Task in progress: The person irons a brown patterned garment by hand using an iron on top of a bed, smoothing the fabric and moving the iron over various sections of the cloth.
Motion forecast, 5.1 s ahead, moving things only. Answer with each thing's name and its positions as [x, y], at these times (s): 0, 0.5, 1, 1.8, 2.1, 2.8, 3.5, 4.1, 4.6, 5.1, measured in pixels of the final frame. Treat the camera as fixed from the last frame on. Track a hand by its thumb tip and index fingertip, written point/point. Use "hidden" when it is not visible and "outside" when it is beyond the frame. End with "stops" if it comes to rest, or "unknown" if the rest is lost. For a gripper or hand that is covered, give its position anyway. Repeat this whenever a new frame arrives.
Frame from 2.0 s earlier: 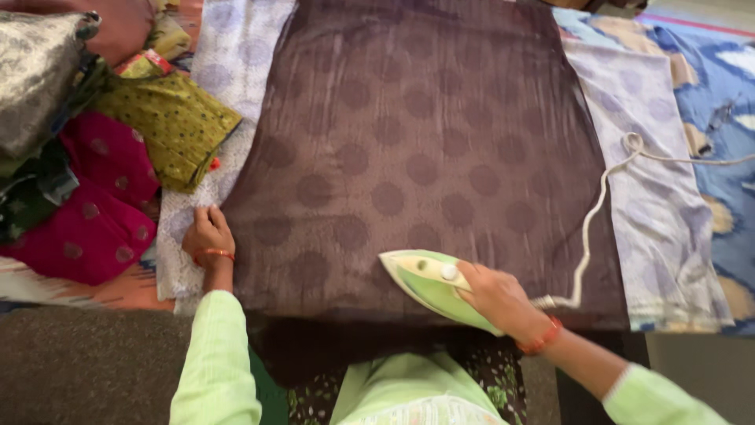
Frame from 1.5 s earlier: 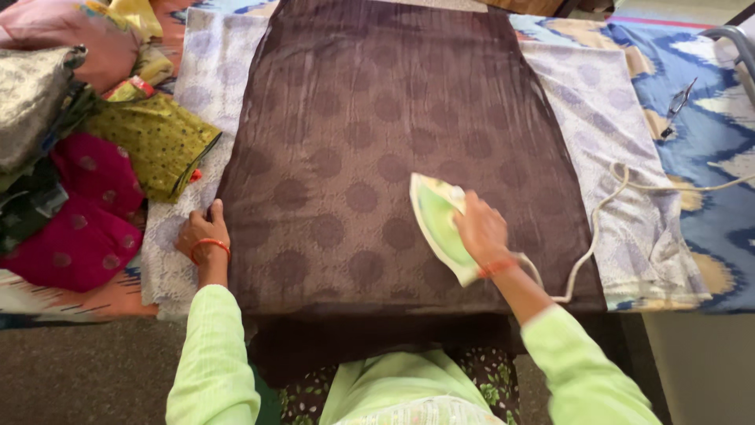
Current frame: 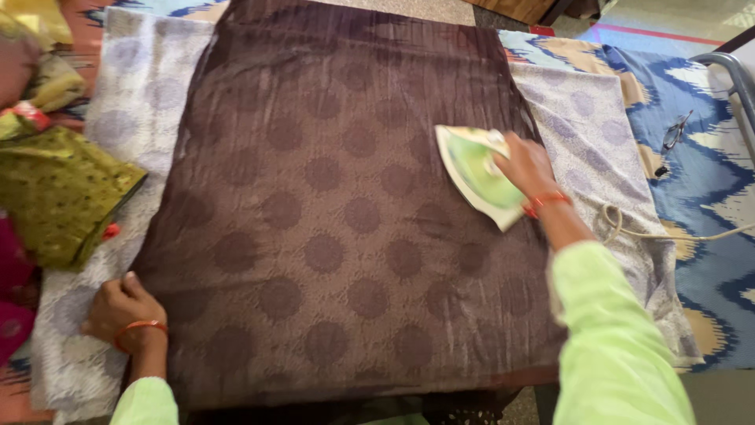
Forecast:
green and white iron: [481, 172] [433, 118] [511, 331] [527, 334] [669, 313] [714, 221] [707, 259] stops
sheer brown garment: [348, 207] [336, 206] [340, 206] [321, 196] [318, 197] [331, 198] [350, 218] [341, 241] [356, 271] [353, 256]
left hand: [131, 284]/[130, 297] [123, 286]/[122, 297] [109, 274]/[106, 283] [112, 313]/[96, 322] [112, 320]/[93, 326] [117, 324]/[94, 329] [133, 303]/[110, 309] outside outside outside
right hand: [494, 158]/[505, 148] [438, 99]/[450, 88] [512, 308]/[523, 291] [543, 310]/[552, 299] [683, 288]/[701, 286] [681, 232]/[706, 230] [583, 286]/[595, 290] [647, 305]/[639, 299] [682, 415]/[674, 408] [611, 404]/[605, 404]

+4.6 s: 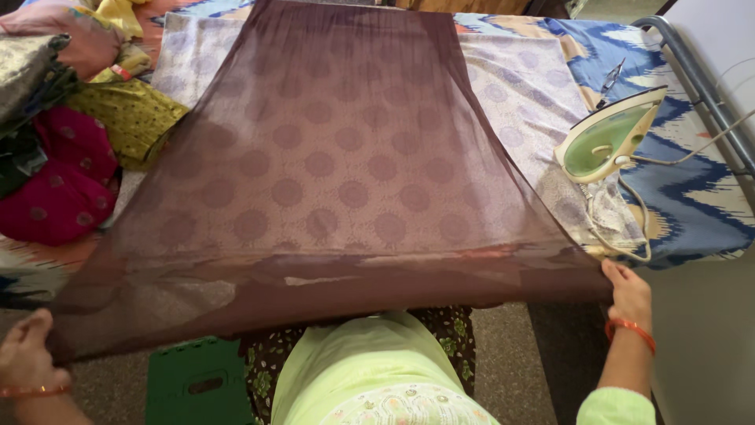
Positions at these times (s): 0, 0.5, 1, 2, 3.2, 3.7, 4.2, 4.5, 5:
sheer brown garment: [344, 183] [344, 182] [346, 176] [341, 158] [347, 159] [354, 170] stops
left hand: [48, 318]/[48, 321] [120, 318]/[95, 334] [384, 235]/[380, 208] [395, 246]/[396, 224] [400, 233]/[401, 206] [247, 321]/[244, 316] [227, 361]/[227, 359] [226, 338]/[225, 334] [371, 319]/[372, 321]
right hand: [606, 263]/[605, 265] [559, 279]/[559, 284] [517, 190]/[514, 201] [484, 57]/[478, 57] [483, 214]/[486, 198] [431, 222]/[439, 203] [421, 210]/[427, 191] stops

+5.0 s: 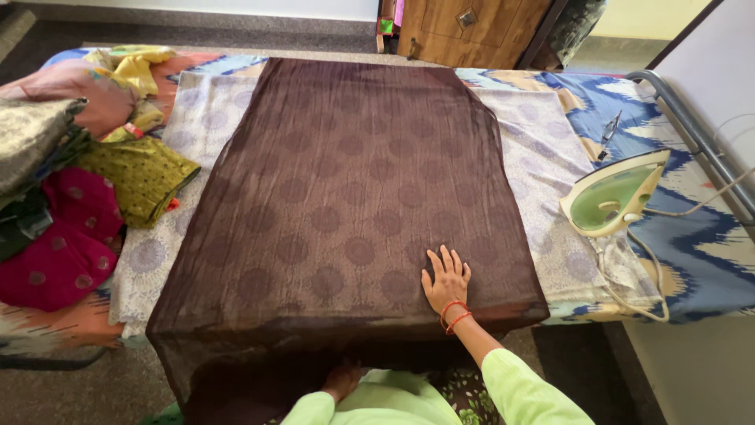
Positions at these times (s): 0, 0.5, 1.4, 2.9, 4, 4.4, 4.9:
green and white iron: [613, 196] [613, 196] [613, 196] [613, 196] [510, 280] [494, 214] [494, 154]
sheer brown garment: [352, 230] [352, 224] [347, 207] [347, 207] [322, 205] [324, 202] [330, 199]
left hand: [370, 392]/[373, 393] [363, 385]/[365, 387] [295, 195]/[294, 195] [371, 363]/[377, 370] [194, 273]/[187, 266] [183, 267]/[174, 264] [188, 264]/[174, 259]
right hand: [424, 272]/[430, 252] [423, 272]/[430, 251] [418, 287]/[425, 262] [425, 286]/[436, 258] [521, 268]/[535, 256] [504, 202]/[519, 194] [503, 136]/[516, 133]

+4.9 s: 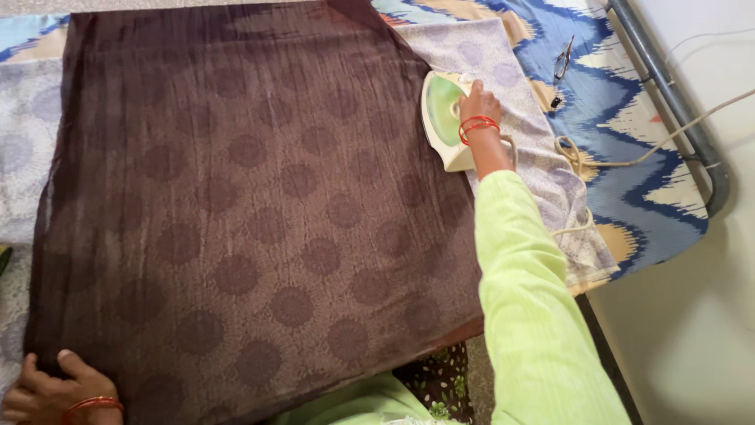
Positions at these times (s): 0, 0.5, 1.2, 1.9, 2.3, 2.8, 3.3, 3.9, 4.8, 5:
green and white iron: [451, 118] [495, 230] [437, 131] [458, 212] [402, 110] [454, 251] [411, 214] [424, 350] [351, 306] [399, 358]
sheer brown garment: [254, 207] [255, 207] [261, 211] [265, 210] [269, 219] [273, 219] [271, 233] [281, 234] stops
left hand: [64, 368]/[37, 370] [74, 365]/[45, 369] [83, 365]/[60, 370] [88, 358]/[70, 362] [87, 365]/[69, 367] [91, 359]/[71, 363] [75, 355]/[67, 365] [66, 363]/[64, 371] [70, 361]/[63, 371] [73, 360]/[65, 369]
right hand: [462, 96]/[477, 90] [512, 223]/[529, 206] [442, 112]/[454, 101] [470, 200]/[481, 183] [409, 88]/[421, 77] [465, 244]/[474, 221] [421, 200]/[428, 180] [433, 345]/[438, 317] [361, 298]/[358, 270] [413, 357]/[409, 326]

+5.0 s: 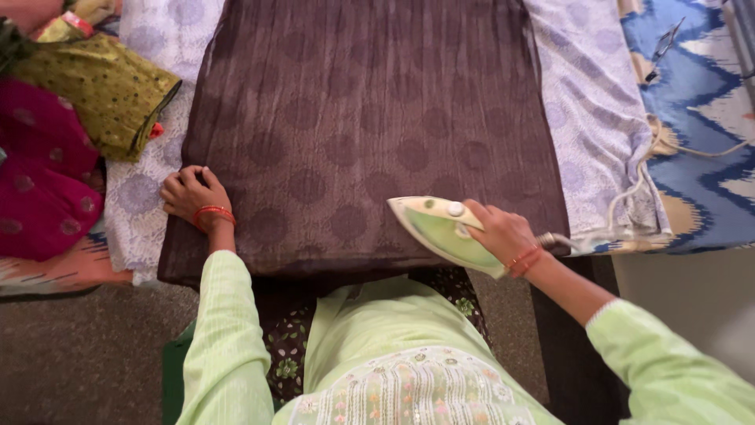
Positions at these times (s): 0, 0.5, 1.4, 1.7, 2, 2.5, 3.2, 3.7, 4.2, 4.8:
green and white iron: [448, 234] [490, 146] [461, 88] [480, 162] [446, 87] [402, 21] [453, 137] [369, 12] [428, 146] [358, 78]
sheer brown garment: [368, 128] [359, 124] [365, 126] [377, 124] [376, 121] [377, 114] [378, 108] [381, 107] [376, 104] [377, 111]
left hand: [204, 169]/[199, 173] [203, 173]/[199, 176] [205, 178]/[205, 187] [206, 167]/[190, 168] [212, 140]/[192, 139] [214, 141]/[192, 139] [206, 133]/[195, 141] [207, 138]/[201, 147] [203, 134]/[196, 141] [199, 137]/[192, 143]
right hand: [463, 231]/[466, 206] [504, 134]/[519, 119] [474, 78]/[485, 62] [491, 150]/[505, 134] [459, 74]/[469, 61] [410, 3]/outside [468, 126]/[478, 109] outside [441, 136]/[444, 115] [368, 61]/[374, 44]

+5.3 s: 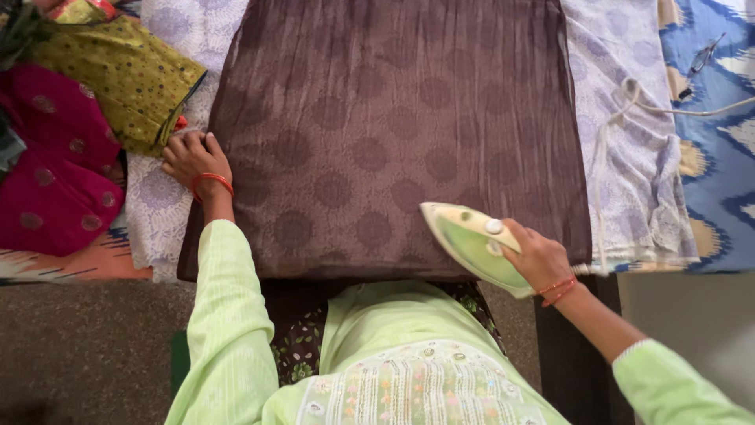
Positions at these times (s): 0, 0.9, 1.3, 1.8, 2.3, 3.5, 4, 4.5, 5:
green and white iron: [479, 247] [460, 191] [450, 162] outside [364, 55] [271, 19] [308, 15] [278, 16] [256, 20]
sheer brown garment: [395, 124] [408, 131] [418, 134] [407, 116] [401, 106] [372, 101] stops
left hand: [210, 133]/[202, 140] [180, 202]/[174, 208] [166, 173]/[169, 190] [157, 169]/[163, 188] [152, 166]/[160, 185] [152, 170]/[163, 196] [152, 168]/[160, 189] stops
right hand: [493, 252]/[496, 224] [476, 182]/[488, 160] [463, 149]/[476, 133] outside [373, 36]/[380, 16] outside outside outside outside

